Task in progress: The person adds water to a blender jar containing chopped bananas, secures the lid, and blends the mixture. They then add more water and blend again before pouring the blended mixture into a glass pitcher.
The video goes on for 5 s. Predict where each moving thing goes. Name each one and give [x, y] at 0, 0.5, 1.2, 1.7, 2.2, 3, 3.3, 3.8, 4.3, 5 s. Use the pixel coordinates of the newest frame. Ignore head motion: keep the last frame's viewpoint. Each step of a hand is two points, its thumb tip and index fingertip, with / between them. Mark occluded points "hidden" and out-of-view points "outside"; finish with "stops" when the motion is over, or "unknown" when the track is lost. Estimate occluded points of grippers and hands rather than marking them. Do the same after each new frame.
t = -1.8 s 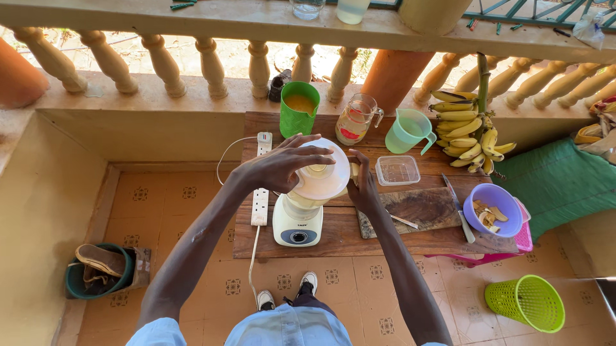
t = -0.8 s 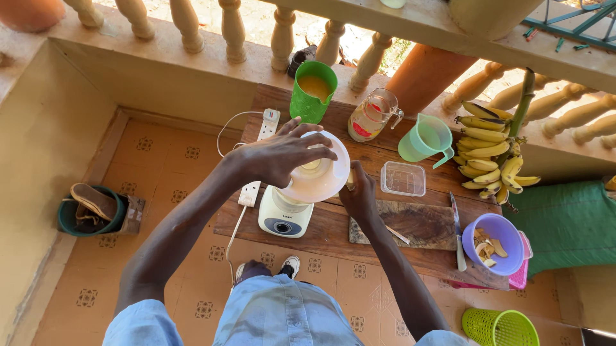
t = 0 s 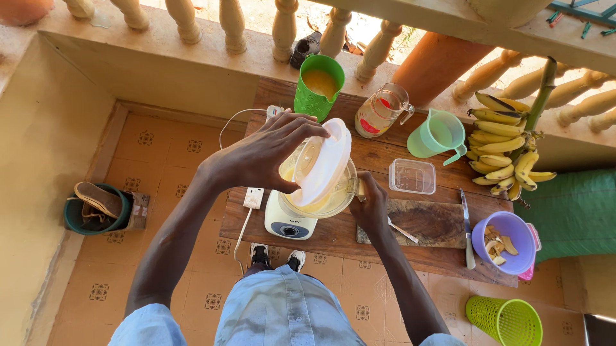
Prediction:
white round blender lid: [320, 163] [304, 110] [226, 125] [251, 162] [260, 158] stops
left hand: [296, 191]/[326, 133] [286, 179]/[290, 108] [234, 170]/[213, 132] [263, 184]/[233, 150] [239, 184]/[235, 158] [285, 208]/[276, 141] [282, 207]/[274, 142] [292, 225]/[259, 139] [283, 210]/[248, 134] [288, 221]/[253, 139]
right hand: [349, 189]/[352, 178] [350, 190]/[352, 178] [348, 190]/[351, 180] [350, 191]/[354, 181] [350, 193]/[354, 183] [350, 199]/[354, 183] [355, 195]/[355, 184] [363, 183]/[354, 183] [362, 183]/[355, 186] [360, 183]/[352, 193]

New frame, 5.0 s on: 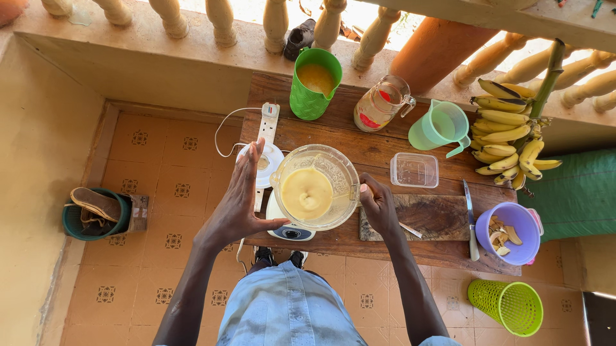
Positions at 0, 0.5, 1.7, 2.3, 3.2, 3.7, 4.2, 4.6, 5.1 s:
left hand: [290, 227]/[250, 145] [292, 227]/[252, 145] [293, 226]/[257, 150] [293, 224]/[254, 150] [284, 218]/[240, 144] [293, 225]/[244, 146] [280, 213]/[226, 138] [295, 224]/[249, 144] [288, 221]/[245, 140]

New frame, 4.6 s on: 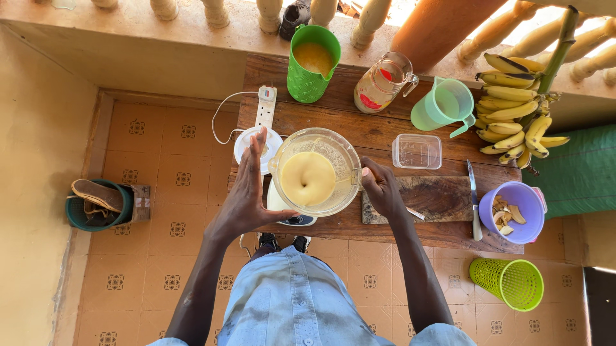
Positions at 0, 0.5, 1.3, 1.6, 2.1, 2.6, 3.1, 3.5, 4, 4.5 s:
left hand: [299, 217]/[248, 136] [292, 214]/[243, 132] [288, 214]/[237, 131] [299, 218]/[252, 133] [290, 211]/[242, 131] [290, 215]/[240, 133] [292, 211]/[246, 132] [287, 206]/[241, 130] [296, 215]/[252, 134] [285, 198]/[242, 137]

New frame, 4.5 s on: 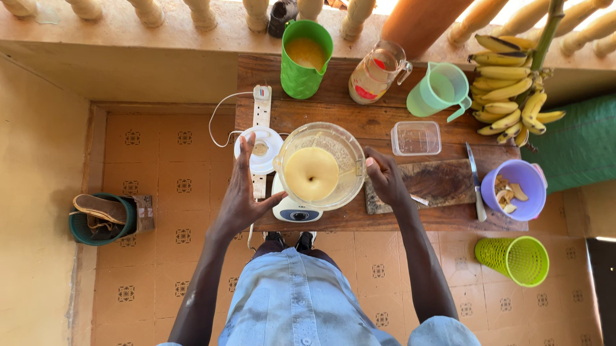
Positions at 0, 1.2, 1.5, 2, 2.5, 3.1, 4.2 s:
left hand: [287, 196]/[239, 138] [299, 213]/[298, 211] [300, 215]/[293, 213] [303, 218]/[290, 214] [317, 230]/[308, 222] [391, 196]/[389, 186] [434, 93]/[426, 87]
right hand: [369, 160]/[355, 163] [365, 141]/[352, 148] [365, 143]/[355, 151] [365, 145]/[355, 151] [366, 145]/[356, 150] [378, 141]/[361, 144] [460, 113]/[465, 105]

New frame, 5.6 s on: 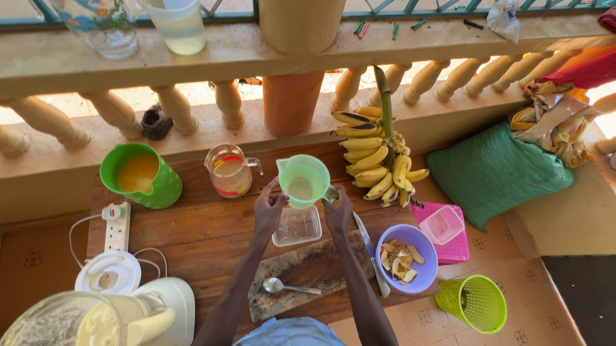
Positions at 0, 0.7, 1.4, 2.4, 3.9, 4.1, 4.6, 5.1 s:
translucent mint-green plastic jug: [304, 181] [261, 228] [169, 258] [139, 274] [122, 284] stops
left hand: [286, 193]/[278, 177] outside/[190, 292] outside outside [1, 325]/[1, 294] [3, 325]/[4, 293] stops
right hand: [322, 197]/[329, 193] [294, 218]/[290, 210] [208, 238]/[181, 223] [176, 244]/[133, 229] [154, 253]/[110, 239] [155, 251]/[111, 236] [152, 253]/[110, 237] [150, 251]/[108, 238]

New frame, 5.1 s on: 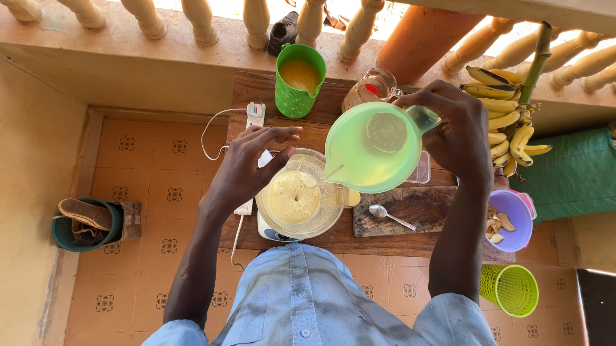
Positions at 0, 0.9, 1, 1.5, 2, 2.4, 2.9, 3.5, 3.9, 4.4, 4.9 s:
translucent mint-green plastic jug: [374, 147] [389, 150] [398, 148] [429, 132] [438, 125] [431, 123] [428, 122] [435, 124] stops
left hand: [296, 154]/[298, 128] [312, 164]/[313, 138] [322, 169]/[325, 141] [456, 178]/[459, 144] [461, 152]/[454, 129] [442, 149]/[436, 133] [431, 155]/[424, 141] [440, 159]/[431, 134] [414, 195]/[416, 154] [208, 181]/[209, 163] [240, 174]/[227, 165]
right hand: [426, 123]/[401, 101] [442, 132]/[426, 110] [449, 137]/[435, 112] [476, 135]/[474, 111] [469, 138]/[476, 123] [450, 139]/[457, 128] [451, 142]/[456, 127] [429, 150]/[437, 133] [412, 171]/[418, 155] [222, 207]/[212, 186] [237, 214]/[235, 196]

